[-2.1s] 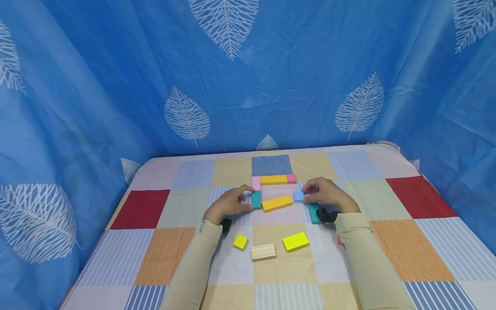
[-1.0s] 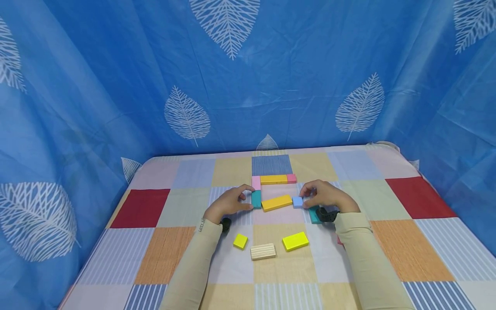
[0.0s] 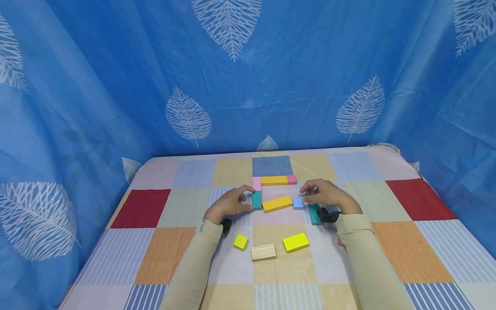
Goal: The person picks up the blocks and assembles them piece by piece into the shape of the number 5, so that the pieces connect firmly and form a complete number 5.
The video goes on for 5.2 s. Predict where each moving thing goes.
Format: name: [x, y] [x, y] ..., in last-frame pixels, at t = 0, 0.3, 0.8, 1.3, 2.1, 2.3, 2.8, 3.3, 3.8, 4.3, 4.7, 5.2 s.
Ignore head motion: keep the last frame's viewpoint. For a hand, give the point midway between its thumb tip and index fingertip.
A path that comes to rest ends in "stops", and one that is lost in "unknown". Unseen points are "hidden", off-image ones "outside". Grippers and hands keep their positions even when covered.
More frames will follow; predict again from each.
teal rectangular block: [314, 215] [314, 215] [314, 215] [314, 215] [315, 214] [315, 217] [311, 219] [305, 220] [302, 219] stops
right hand: [304, 198] [304, 190] [310, 199] [321, 212] [323, 217] [322, 219] [318, 221] [312, 223] [308, 222] stops

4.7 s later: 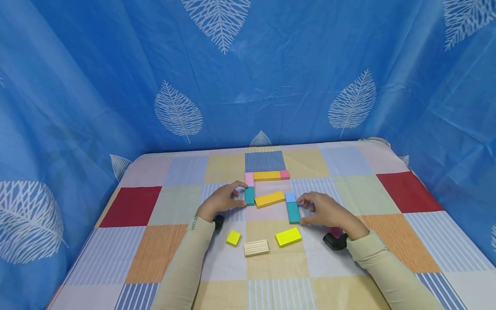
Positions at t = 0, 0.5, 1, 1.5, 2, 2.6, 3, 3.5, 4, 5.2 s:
right hand: [300, 215] [301, 216] [297, 217] [294, 232] [292, 241] [294, 237] [294, 236] [294, 235] [289, 232] [262, 247]

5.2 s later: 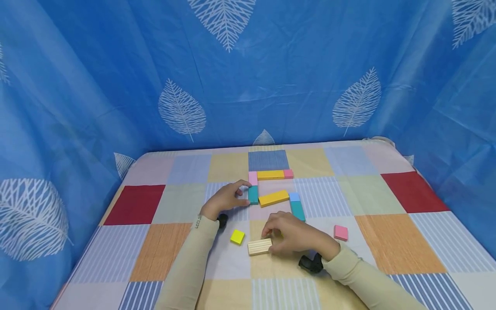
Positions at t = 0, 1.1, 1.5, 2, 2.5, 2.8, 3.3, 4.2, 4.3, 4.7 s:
striped natural wood block: [260, 246] [267, 241] [270, 239] stops
left hand: [251, 195] [252, 196] [252, 196] [252, 195] [252, 196] [252, 196] [251, 196] [243, 219] [242, 222] [237, 236]
right hand: [267, 247] [277, 244] [280, 242] [279, 242] [278, 240] [282, 230] [299, 212] [332, 218] [338, 221] [343, 230]

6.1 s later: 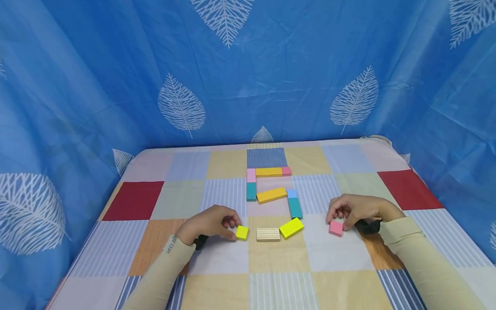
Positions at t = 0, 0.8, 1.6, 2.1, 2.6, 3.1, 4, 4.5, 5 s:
small pink block: [336, 228] [335, 228] [335, 227] [331, 225] [318, 217] [304, 211] [276, 205] [265, 207] [256, 211]
right hand: [338, 228] [337, 228] [337, 229] [335, 227] [322, 217] [308, 212] [280, 206] [269, 207] [259, 212]

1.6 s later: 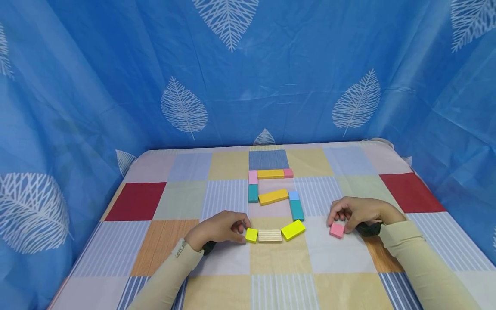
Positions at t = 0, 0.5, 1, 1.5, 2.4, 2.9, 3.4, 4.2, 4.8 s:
small pink block: [337, 230] [334, 227] [320, 219] [306, 213] [278, 208] [268, 209] [259, 214] [257, 218] [258, 219]
right hand: [339, 231] [337, 229] [325, 220] [311, 214] [283, 208] [272, 209] [262, 214] [263, 218] [266, 208]

